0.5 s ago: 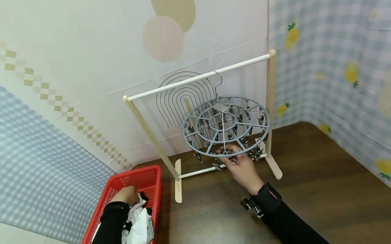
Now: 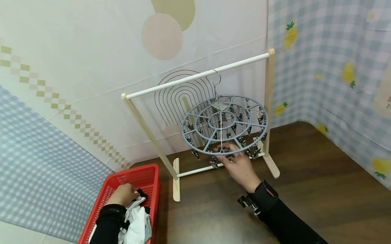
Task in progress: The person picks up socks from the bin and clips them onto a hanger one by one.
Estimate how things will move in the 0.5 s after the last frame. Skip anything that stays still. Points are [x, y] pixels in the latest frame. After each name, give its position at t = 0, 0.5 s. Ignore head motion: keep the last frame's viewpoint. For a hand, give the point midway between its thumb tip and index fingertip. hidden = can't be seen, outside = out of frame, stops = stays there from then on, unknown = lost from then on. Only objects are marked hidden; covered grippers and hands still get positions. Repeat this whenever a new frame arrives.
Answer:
black-and-white striped sock: [137, 199] [144, 185]
left hand: [137, 195] [153, 166]

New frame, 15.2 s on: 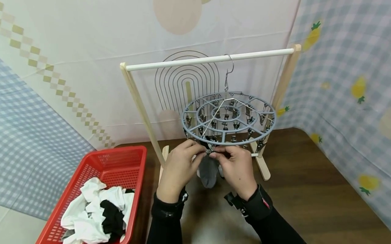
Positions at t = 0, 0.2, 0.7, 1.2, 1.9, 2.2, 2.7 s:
gray sock: [208, 172] [208, 172] [207, 171] [200, 172] [207, 173] stops
left hand: [207, 152] [207, 153] [206, 156] [198, 156] [214, 149] [212, 146] [205, 145]
right hand: [213, 151] [213, 151] [225, 159] [253, 145] [246, 145] [240, 147] [219, 157]

